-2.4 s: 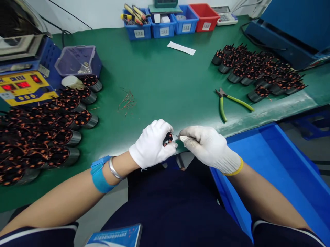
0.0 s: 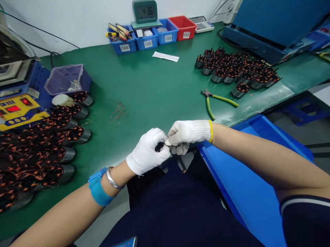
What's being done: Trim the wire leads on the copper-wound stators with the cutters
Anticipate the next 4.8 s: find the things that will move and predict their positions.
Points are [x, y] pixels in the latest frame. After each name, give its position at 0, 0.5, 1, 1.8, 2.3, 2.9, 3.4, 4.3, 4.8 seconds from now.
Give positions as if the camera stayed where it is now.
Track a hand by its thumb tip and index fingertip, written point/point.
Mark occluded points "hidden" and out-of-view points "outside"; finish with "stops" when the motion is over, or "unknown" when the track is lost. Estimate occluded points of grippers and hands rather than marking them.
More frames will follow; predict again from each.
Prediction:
green-handled wire cutters: [212, 99] [212, 99] [212, 99] [212, 99] [212, 99] [212, 99] [212, 99] [191, 105] [178, 111]
copper-wound stator: [160, 146] [160, 144] [159, 148] [165, 154] [161, 157] [159, 151] [141, 136] [138, 133] [137, 134]
left hand: [165, 145]/[166, 146] [164, 146]/[166, 141] [152, 131]/[159, 129] [162, 142]/[171, 162] [165, 178]/[164, 156] [168, 156]/[164, 138] [148, 139]/[145, 133] [146, 133]/[147, 136] [147, 134]/[147, 136]
right hand: [161, 149]/[170, 149] [165, 145]/[170, 150] [170, 150]/[174, 155] [175, 156]/[180, 164] [171, 158]/[179, 166] [174, 153]/[168, 145] [208, 117]/[223, 99] [200, 110]/[197, 97] [186, 122]/[183, 108]

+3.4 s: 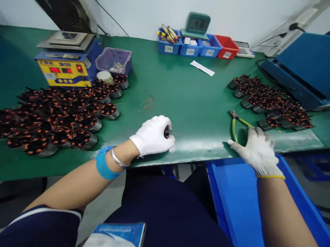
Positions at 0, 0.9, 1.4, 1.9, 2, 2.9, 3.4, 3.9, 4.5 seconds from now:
green-handled wire cutters: [238, 120] [216, 120] [203, 121] [211, 124] [195, 142] [183, 144] [178, 131] [181, 129] [211, 121]
copper-wound stator: [166, 132] [164, 128] [163, 129] [164, 129] [163, 129] [164, 129] [161, 129] [161, 129] [233, 118]
left hand: [171, 136]/[169, 131] [171, 131]/[170, 134] [171, 132]/[169, 133] [171, 130]/[169, 133] [171, 130]/[169, 133] [170, 130]/[169, 133] [163, 108]/[160, 107] [156, 100]/[152, 93] [156, 110]/[145, 101]
right hand: [230, 137]/[249, 125] [223, 128]/[224, 114] [208, 134]/[207, 120] [204, 139]/[201, 119] [196, 154]/[187, 136] [182, 157]/[174, 144] [178, 142]/[176, 130] [174, 139]/[177, 117] [223, 116]/[228, 113]

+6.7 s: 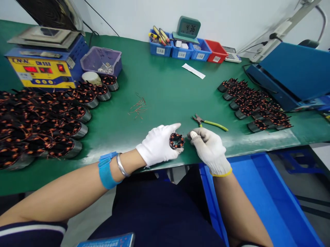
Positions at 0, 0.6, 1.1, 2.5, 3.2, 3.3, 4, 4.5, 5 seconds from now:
left hand: [181, 148]/[179, 124] [180, 149]/[180, 123] [180, 150]/[181, 124] [176, 151]/[182, 124] [178, 148]/[167, 109] [178, 150]/[167, 110] [177, 151]/[177, 117] [177, 150]/[180, 121] [182, 150]/[184, 130]
right hand: [190, 136]/[188, 138] [187, 144]/[185, 130] [195, 149]/[196, 138] [189, 142]/[190, 148] [178, 131]/[177, 130] [175, 131]/[175, 133] [185, 130]/[188, 136] [175, 156]/[179, 130] [186, 147]/[182, 147]

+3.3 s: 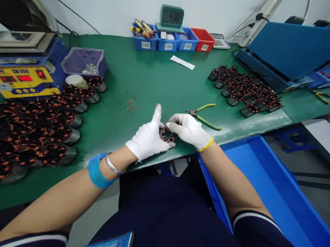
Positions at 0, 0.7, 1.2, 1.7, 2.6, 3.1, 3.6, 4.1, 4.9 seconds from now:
copper-wound stator: [168, 134] [168, 134] [169, 135] [170, 135] [171, 140] [171, 140] [171, 136] [185, 143] [184, 161]
left hand: [173, 143]/[158, 104] [172, 144]/[169, 110] [172, 142]/[172, 114] [177, 142]/[177, 123] [175, 142]/[175, 140] [175, 141]/[175, 140] [179, 138]/[175, 122] [182, 160]/[187, 149] [181, 190]/[179, 175]
right hand: [168, 124]/[169, 126] [178, 122]/[182, 128] [171, 149]/[172, 123] [181, 138]/[177, 139] [189, 145]/[192, 152] [176, 144]/[181, 145] [181, 142]/[182, 147] [193, 149]/[194, 157] [194, 157]/[196, 168]

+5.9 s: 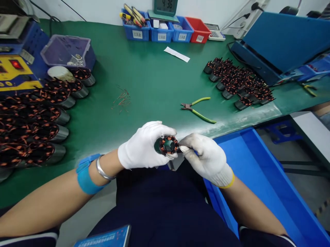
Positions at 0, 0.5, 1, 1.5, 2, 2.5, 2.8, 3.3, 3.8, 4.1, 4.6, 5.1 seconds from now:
green-handled wire cutters: [194, 108] [194, 108] [189, 112] [192, 107] [177, 135] [172, 133] [165, 121] [192, 114] stops
copper-wound stator: [168, 145] [150, 124] [148, 123] [148, 123] [148, 123] [147, 125] [143, 129] [198, 107] [206, 104] [211, 102] [220, 98] [220, 98]
copper-wound stator: hidden hidden hidden hidden hidden hidden hidden hidden [19, 165] [47, 163] [143, 144] [142, 146]
left hand: [174, 154]/[175, 136] [155, 131]/[155, 121] [153, 125]/[153, 125] [157, 123]/[155, 127] [156, 122]/[155, 127] [154, 123]/[153, 124] [138, 101]/[135, 95] [147, 106]/[142, 100] [121, 127]/[98, 115] [76, 155]/[66, 157] [150, 151]/[132, 122] [150, 149]/[139, 119]
right hand: [183, 149]/[180, 149] [201, 126]/[201, 117] [197, 129]/[200, 109] [191, 116]/[191, 103] [173, 148]/[165, 138] [167, 140]/[165, 137] [156, 132]/[159, 110] [191, 111]/[197, 100] [173, 138]/[171, 128] [189, 125]/[193, 115] [158, 147]/[158, 146] [163, 137]/[166, 142]

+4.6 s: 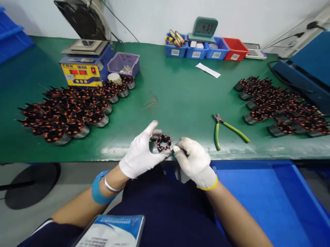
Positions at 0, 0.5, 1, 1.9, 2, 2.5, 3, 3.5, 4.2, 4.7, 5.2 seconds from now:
copper-wound stator: [163, 143] [162, 145] [163, 145] [163, 144] [162, 144] [162, 146] [163, 146] [165, 145] [166, 146] [170, 149] [174, 151]
left hand: [166, 153]/[157, 123] [167, 152]/[163, 122] [167, 153]/[165, 121] [174, 153]/[161, 115] [173, 153]/[154, 111] [172, 154]/[154, 111] [173, 153]/[155, 110] [173, 156]/[161, 114] [176, 157]/[169, 121] [173, 152]/[175, 148] [175, 152]/[177, 151]
right hand: [174, 151]/[174, 150] [181, 143]/[183, 149] [178, 144]/[182, 151] [178, 132]/[178, 135] [170, 133]/[170, 135] [168, 139]/[163, 125] [168, 135]/[161, 123] [201, 127]/[201, 116] [180, 149]/[177, 147] [183, 149]/[183, 154] [191, 151]/[192, 157]

